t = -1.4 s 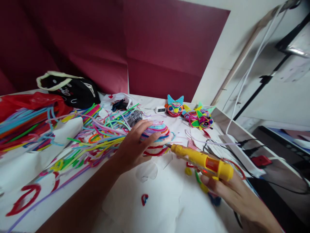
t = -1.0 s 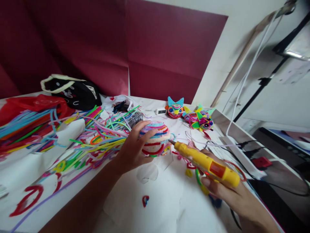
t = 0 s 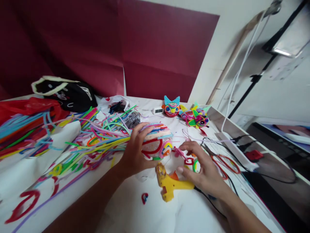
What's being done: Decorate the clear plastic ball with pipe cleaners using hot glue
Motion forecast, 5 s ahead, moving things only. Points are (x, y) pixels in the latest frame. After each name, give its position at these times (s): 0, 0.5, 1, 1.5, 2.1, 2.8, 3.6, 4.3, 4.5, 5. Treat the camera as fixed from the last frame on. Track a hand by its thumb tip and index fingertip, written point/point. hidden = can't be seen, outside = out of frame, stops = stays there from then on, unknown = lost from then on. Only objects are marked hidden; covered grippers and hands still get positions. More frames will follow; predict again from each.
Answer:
clear plastic ball decorated with pipe cleaners: (157, 142) (168, 153) (168, 155) (169, 157) (170, 158) (168, 157) (168, 157) (158, 139) (151, 135) (146, 132)
left hand: (159, 155)/(154, 128) (166, 165)/(173, 145) (165, 165)/(174, 148) (167, 167)/(175, 150) (167, 170)/(175, 149) (167, 176)/(176, 162) (166, 175)/(172, 160) (154, 148)/(144, 127) (145, 138)/(139, 124) (138, 131)/(135, 123)
right hand: (178, 167)/(179, 152) (178, 159)/(181, 147) (179, 156)/(182, 149) (178, 158)/(183, 150) (179, 157)/(182, 150) (178, 157)/(182, 151) (182, 153)/(181, 148) (181, 154)/(178, 145) (180, 155)/(176, 147) (176, 158)/(174, 149)

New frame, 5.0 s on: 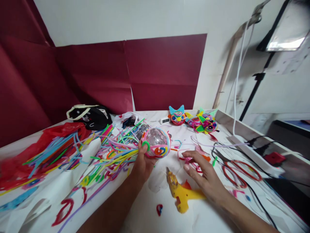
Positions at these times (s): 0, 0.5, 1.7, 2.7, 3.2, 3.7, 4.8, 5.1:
clear plastic ball decorated with pipe cleaners: (155, 142) (153, 140) (151, 140) (147, 142) (150, 144) (154, 146) (161, 147) (162, 149)
pale lilac pipe cleaner: (196, 142) (196, 142) (196, 142) (196, 142) (196, 142) (196, 142) (196, 136) (196, 136)
left hand: (148, 142)/(145, 135) (143, 139)/(146, 132) (143, 139)/(146, 135) (129, 146)/(138, 140) unknown
right hand: (184, 164)/(182, 157) (182, 170)/(178, 164) (171, 187)/(173, 184) (167, 190)/(173, 185) (165, 191)/(173, 188) (167, 189)/(174, 184) (193, 139)/(196, 135) (195, 127)/(194, 128)

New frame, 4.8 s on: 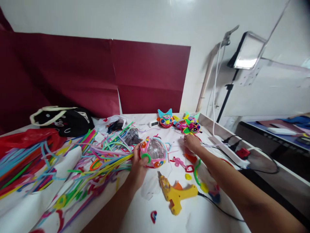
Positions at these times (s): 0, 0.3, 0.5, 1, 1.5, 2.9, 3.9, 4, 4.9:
clear plastic ball decorated with pipe cleaners: (154, 152) (155, 154) (157, 156) (162, 163) (165, 167) stops
pale lilac pipe cleaner: (184, 138) (184, 138) (194, 144) (177, 146) (174, 153) (168, 152) stops
left hand: (148, 157)/(143, 144) (151, 162)/(143, 144) (156, 168)/(144, 146) (167, 182)/(155, 155) (170, 184)/(158, 156) (169, 183)/(156, 155) (169, 184)/(157, 157) (169, 185)/(157, 157) (171, 188)/(158, 156)
right hand: (182, 142)/(184, 138) (184, 130)/(183, 131) (186, 131)/(185, 135) (188, 151)/(189, 155) (185, 157)/(185, 158) (184, 164)/(172, 157) (187, 164)/(173, 157) stops

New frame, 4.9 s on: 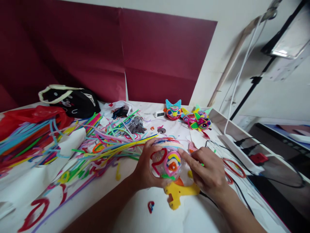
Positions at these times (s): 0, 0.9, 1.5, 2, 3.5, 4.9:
clear plastic ball decorated with pipe cleaners: (166, 161) (167, 161) (168, 160) (168, 162) (168, 161) (173, 155)
pale lilac pipe cleaner: (172, 146) (172, 146) (173, 147) (174, 149) (173, 147) (179, 145)
left hand: (172, 183)/(161, 149) (172, 183)/(162, 146) (172, 184)/(166, 147) (172, 186)/(169, 152) (170, 183)/(166, 153) (168, 178)/(161, 149)
right hand: (192, 163)/(178, 150) (192, 164)/(178, 150) (191, 161)/(177, 152) (189, 161)/(178, 155) (187, 153)/(174, 147) (173, 169)/(179, 139)

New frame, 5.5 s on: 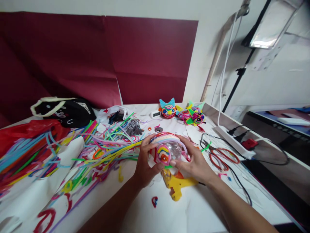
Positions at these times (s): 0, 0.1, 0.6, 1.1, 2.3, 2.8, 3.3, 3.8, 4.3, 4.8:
clear plastic ball decorated with pipe cleaners: (170, 150) (169, 150) (169, 152) (167, 153) (162, 150) (153, 142) (151, 140) (151, 141) (149, 139) (151, 141)
yellow hot glue gun: (176, 184) (176, 184) (176, 184) (176, 184) (176, 184) (176, 184) (176, 184) (175, 182) (180, 167) (205, 137)
pale lilac pipe cleaner: (174, 140) (174, 140) (173, 141) (172, 142) (171, 136) (182, 152) (176, 201) outside outside outside
left hand: (162, 164)/(157, 146) (163, 165)/(158, 146) (166, 167)/(156, 147) (164, 167)/(151, 143) (164, 158)/(151, 135) (145, 139)/(147, 135) (141, 135)/(146, 131) (148, 142)/(145, 132) (152, 145)/(137, 132) (157, 150)/(140, 132)
right hand: (169, 161)/(174, 136) (169, 162)/(174, 136) (169, 163)/(174, 137) (169, 164)/(173, 138) (175, 142)/(172, 144) (191, 160)/(190, 173) (179, 191)/(178, 198) (189, 186)/(179, 178) (191, 171)/(180, 159) (196, 148)/(197, 149)

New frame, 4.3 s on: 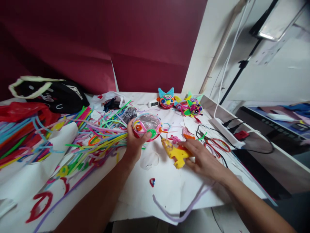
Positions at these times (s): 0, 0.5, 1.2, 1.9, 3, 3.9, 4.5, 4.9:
clear plastic ball decorated with pipe cleaners: (147, 127) (149, 129) (150, 130) (152, 130) (154, 133) stops
yellow hot glue gun: (177, 153) (204, 126) (186, 80) (207, 78) (180, 155) (177, 157) stops
pale lilac pipe cleaner: (181, 219) (182, 221) (187, 170) (183, 157) (169, 164) stops
left hand: (150, 133)/(135, 119) (156, 137)/(138, 119) (159, 139)/(141, 120) (157, 139)/(142, 120) (159, 143)/(152, 124) stops
right hand: (186, 158)/(177, 146) (194, 136)/(195, 137) (177, 86)/(179, 93) (204, 72)/(201, 79) (181, 161)/(177, 155) (179, 163)/(176, 160) (181, 162)/(177, 159) (180, 164)/(178, 162)

